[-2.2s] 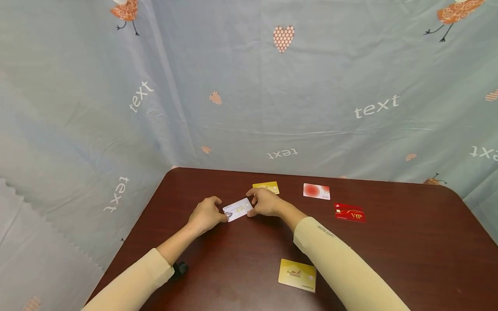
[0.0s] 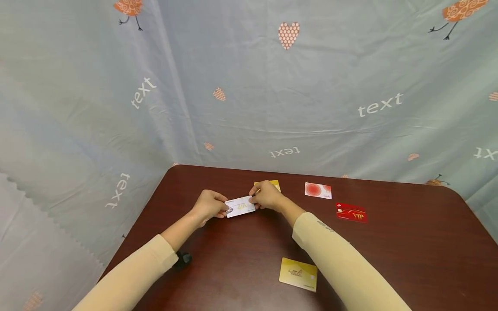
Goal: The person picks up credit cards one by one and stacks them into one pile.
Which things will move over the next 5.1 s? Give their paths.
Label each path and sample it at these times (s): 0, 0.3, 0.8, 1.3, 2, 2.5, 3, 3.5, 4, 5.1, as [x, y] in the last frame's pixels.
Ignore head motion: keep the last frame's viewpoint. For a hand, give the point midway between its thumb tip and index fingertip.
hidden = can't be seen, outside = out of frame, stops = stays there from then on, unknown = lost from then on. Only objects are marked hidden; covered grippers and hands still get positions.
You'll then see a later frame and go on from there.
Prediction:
white VIP card: [240, 206] [242, 207] [248, 207] [254, 209] [263, 214] [269, 216] [277, 222] [285, 227] [292, 235] [301, 256]
left hand: [219, 204] [220, 203] [225, 204] [232, 205] [240, 209] [246, 211] [253, 215] [262, 220] [268, 226] [277, 248]
right hand: [239, 199] [241, 199] [247, 201] [254, 203] [263, 207] [270, 210] [278, 216] [287, 222] [294, 229] [302, 250]

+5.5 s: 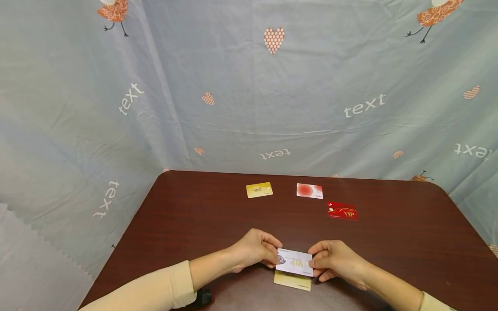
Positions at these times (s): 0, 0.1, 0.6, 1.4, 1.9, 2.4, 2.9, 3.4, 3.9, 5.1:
white VIP card: [295, 263] [295, 263] [293, 271] [293, 274] stops
left hand: [272, 253] [271, 255] [270, 262] [269, 266] [268, 267] [270, 266] [271, 249] [273, 227] [280, 208] [316, 197]
right hand: [296, 257] [296, 258] [296, 265] [295, 268] [295, 269] [296, 267] [306, 254] [318, 237] [330, 221] [342, 206]

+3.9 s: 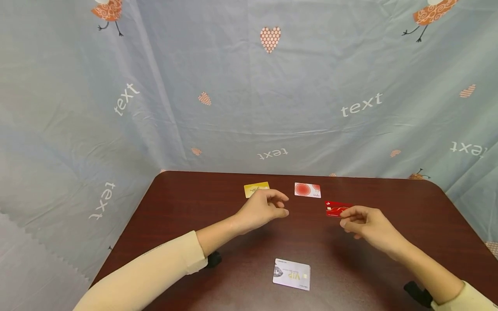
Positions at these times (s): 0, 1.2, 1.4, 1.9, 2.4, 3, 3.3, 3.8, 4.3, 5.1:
left hand: [278, 208] [313, 197] [314, 198] [314, 200] [317, 205] [316, 207] [317, 207] [318, 206] [317, 206] [318, 202]
right hand: [328, 220] [339, 205] [341, 205] [339, 207] [339, 207] [338, 210] [339, 210] [339, 209] [340, 203] [339, 200]

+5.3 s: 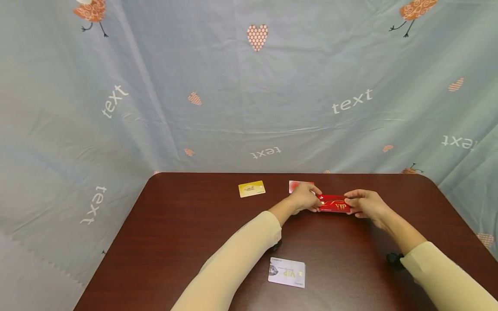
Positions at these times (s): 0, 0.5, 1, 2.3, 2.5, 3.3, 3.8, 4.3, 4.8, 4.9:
red VIP card: [335, 204] [333, 205] [330, 206] [312, 213] [308, 214] [298, 220] [294, 225] [289, 233] [287, 243] [287, 245]
left hand: [312, 200] [311, 201] [307, 201] [288, 207] [285, 208] [274, 213] [270, 219] [266, 226] [263, 236] [263, 237]
right hand: [332, 196] [331, 199] [327, 201] [310, 207] [308, 209] [298, 213] [294, 218] [289, 226] [287, 236] [287, 237]

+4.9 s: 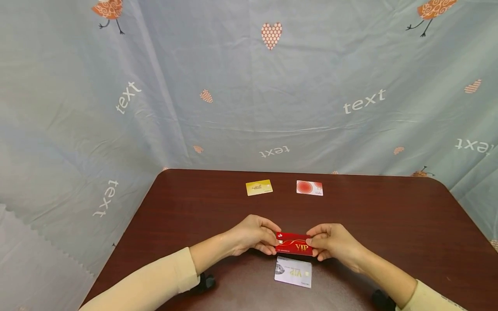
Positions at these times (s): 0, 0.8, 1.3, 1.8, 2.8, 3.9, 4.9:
red VIP card: [295, 244] [294, 260] [294, 270] stops
left hand: [271, 236] [272, 251] [271, 260] [271, 263] [270, 265] [271, 262] [252, 226]
right hand: [294, 237] [295, 255] [294, 264] [294, 266] [295, 268] [296, 266] [301, 231]

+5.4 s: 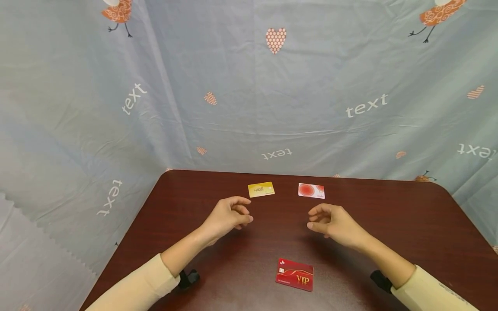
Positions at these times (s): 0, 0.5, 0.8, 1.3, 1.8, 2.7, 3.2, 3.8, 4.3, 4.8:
left hand: [242, 210] [234, 199] [232, 195] [229, 190] [230, 188] [234, 187] [239, 188] stops
right hand: [297, 219] [288, 208] [282, 202] [272, 193] [268, 186] [262, 185] stops

